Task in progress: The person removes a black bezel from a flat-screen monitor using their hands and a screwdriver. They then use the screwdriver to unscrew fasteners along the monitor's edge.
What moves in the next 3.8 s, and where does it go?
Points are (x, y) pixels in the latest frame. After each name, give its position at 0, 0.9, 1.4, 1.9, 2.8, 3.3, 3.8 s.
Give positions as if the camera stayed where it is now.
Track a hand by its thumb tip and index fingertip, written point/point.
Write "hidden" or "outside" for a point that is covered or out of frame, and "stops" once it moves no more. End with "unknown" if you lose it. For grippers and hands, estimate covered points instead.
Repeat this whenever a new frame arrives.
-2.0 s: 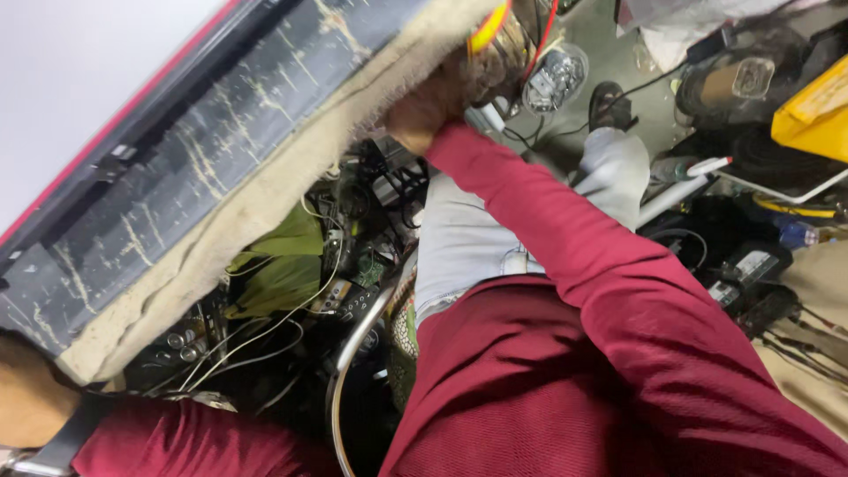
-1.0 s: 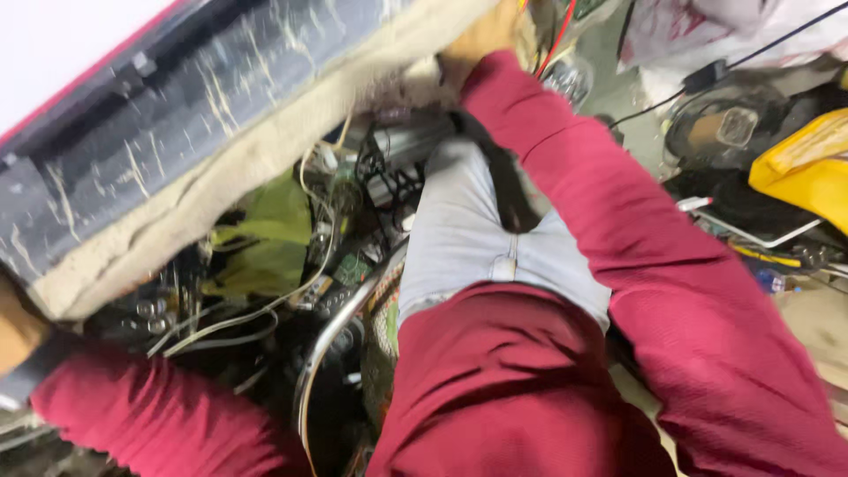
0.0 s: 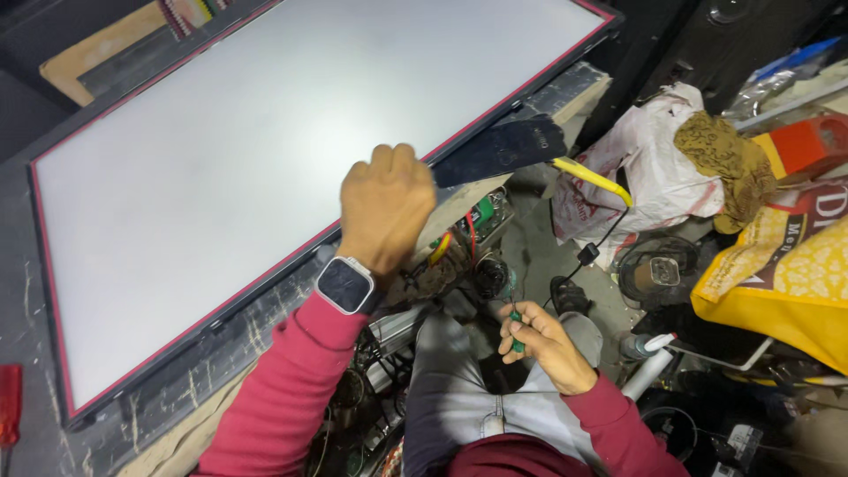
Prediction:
flat-screen monitor panel with red and black border: (285, 166) (341, 143) (365, 141) (358, 169) stops
small green-handled screwdriver: (517, 329) (597, 214) (599, 211) (639, 335) (575, 301) (570, 308) (550, 319)
left hand: (413, 187)/(410, 184) (590, 193)/(583, 159) (603, 190)/(611, 142) (623, 339)/(605, 363) (544, 315)/(573, 284) (543, 323)/(566, 289) (504, 342)/(482, 307)
right hand: (514, 326)/(502, 314) (610, 191)/(605, 172) (614, 189)/(603, 180) (795, 251)/(783, 260) (601, 316)/(593, 298) (604, 312)/(614, 318) (570, 320)/(559, 315)

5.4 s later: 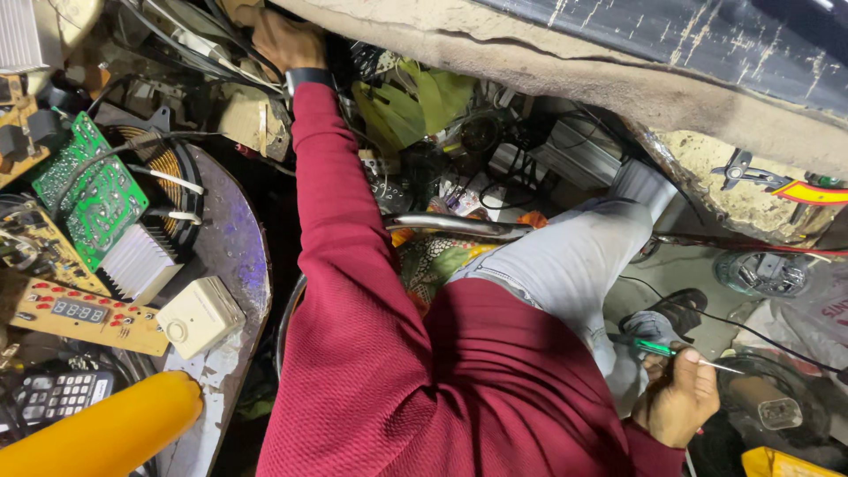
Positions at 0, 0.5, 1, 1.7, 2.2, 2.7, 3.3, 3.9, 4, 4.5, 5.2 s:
small green-handled screwdriver: (673, 352) (670, 355) (672, 353) outside outside outside outside outside outside outside outside
right hand: (693, 353)/(675, 353) (690, 355)/(673, 354) (703, 352)/(681, 347) outside outside outside outside outside outside outside outside

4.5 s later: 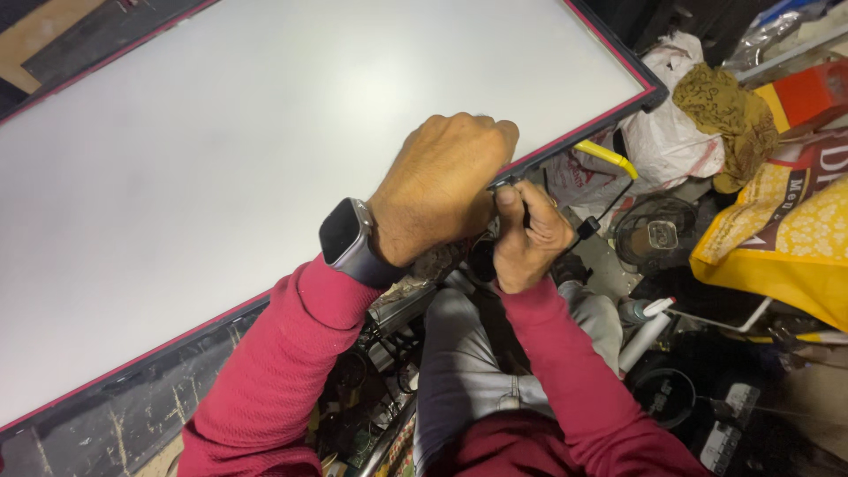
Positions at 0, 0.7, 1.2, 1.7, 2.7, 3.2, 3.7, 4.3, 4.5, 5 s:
flat-screen monitor panel with red and black border: (278, 152) (266, 152) (256, 169) (257, 154) (216, 241) (200, 249) (184, 257) (234, 222) (241, 179) (293, 175)
small green-handled screwdriver: (506, 219) (501, 224) (513, 250) (549, 197) (551, 219) hidden hidden hidden hidden hidden
flat black plastic piece: hidden hidden hidden (487, 143) (501, 148) (410, 261) (435, 243) (424, 237) (422, 250) (430, 256)
left hand: (487, 182)/(491, 155) (549, 153)/(560, 119) (564, 147)/(516, 136) (483, 135)/(467, 96) (352, 215)/(356, 190) unknown
right hand: (504, 183)/(512, 184) (504, 196)/(501, 182) (514, 207)/(509, 176) (545, 154)/(541, 123) (565, 153)/(566, 170) (419, 273)/(419, 279) (421, 244)/(412, 259) (419, 235)/(420, 238) (431, 259)/(440, 270) (502, 276)/(484, 279)

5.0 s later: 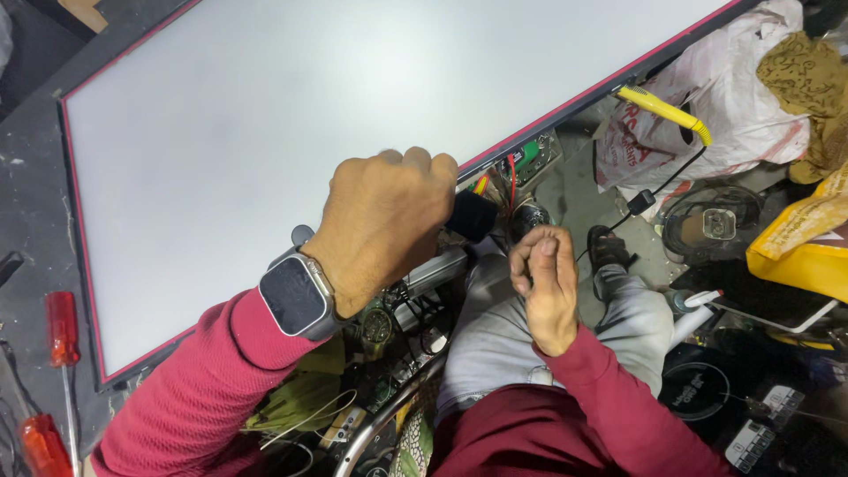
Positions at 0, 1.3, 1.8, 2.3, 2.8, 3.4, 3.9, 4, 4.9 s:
flat-screen monitor panel with red and black border: (351, 113) (348, 107) (332, 121) (331, 118) (300, 116) (317, 124) (295, 134) (294, 134) (301, 138)
small green-handled screwdriver: hidden hidden hidden (549, 200) (504, 240) (454, 238) (446, 243) (447, 242) (456, 260)
left hand: (418, 203)/(419, 191) (475, 183)/(469, 165) (501, 169)/(484, 146) (371, 239)/(344, 211) (474, 141)/(444, 131) (456, 172)/(455, 139) (445, 197)/(434, 173) (446, 195)/(440, 166) (464, 195)/(438, 166)
right hand: (546, 242)/(526, 244) (494, 176)/(482, 175) (496, 179)/(490, 165) (582, 125)/(535, 111) (504, 203)/(492, 182) (449, 203)/(437, 192) (451, 211)/(441, 202) stops

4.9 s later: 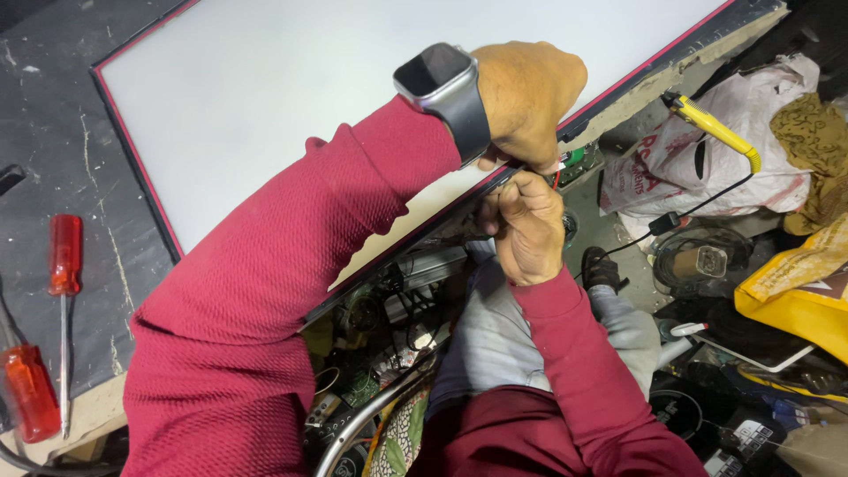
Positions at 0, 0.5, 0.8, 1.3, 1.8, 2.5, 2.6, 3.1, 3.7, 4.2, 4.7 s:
flat-screen monitor panel with red and black border: (384, 86) (384, 80) (379, 90) (373, 110) (362, 124) (338, 117) (337, 116) (340, 114) (341, 122) (347, 123) (362, 124)
small green-handled screwdriver: (516, 241) (521, 252) (524, 249) (620, 180) (487, 278) (475, 264) (472, 264) (468, 271) hidden hidden hidden
left hand: (541, 175)/(519, 141) (531, 145)/(512, 138) (542, 151)/(532, 128) (532, 177)/(528, 132) (507, 201)/(482, 181) (523, 193)/(481, 183) (517, 197)/(479, 182) (512, 207)/(477, 187) (491, 190)/(478, 182) (494, 167)/(483, 176) (511, 164)/(511, 159)
right hand: (514, 189)/(497, 186) (519, 187)/(505, 198) (548, 182)/(529, 169) (691, 91)/(610, 112) (481, 237)/(473, 233) (482, 232)/(475, 233) (483, 234)/(474, 231) (484, 235)/(477, 227) (476, 230)/(475, 231) (469, 236)/(469, 234) (471, 233)/(477, 222)

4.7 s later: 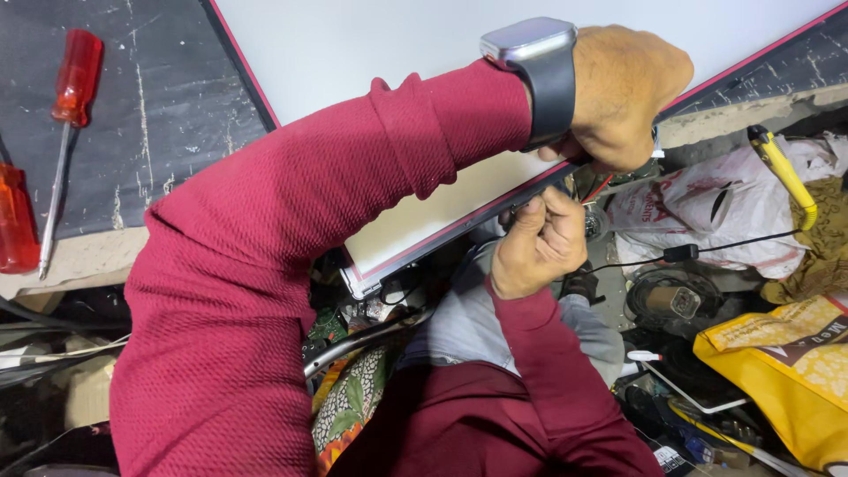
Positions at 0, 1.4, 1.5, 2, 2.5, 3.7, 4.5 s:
flat-screen monitor panel with red and black border: (457, 46) (526, 65) (530, 65) (579, 70) (589, 80) (573, 68) (560, 94)
small green-handled screwdriver: hidden (572, 295) (575, 287) (566, 247) (559, 253) (550, 250) (652, 278)
left hand: (602, 142)/(600, 137) (687, 175)/(644, 165) (677, 201)/(631, 174) (643, 200)/(637, 146) (660, 203)/(639, 152) (639, 176)/(636, 140) (701, 211)/(589, 205)
right hand: (533, 201)/(540, 192) (601, 244)/(585, 228) (584, 250)/(568, 230) (570, 257)/(557, 237) (559, 259)/(549, 242) (554, 259)/(554, 246) (749, 220)/(665, 201)

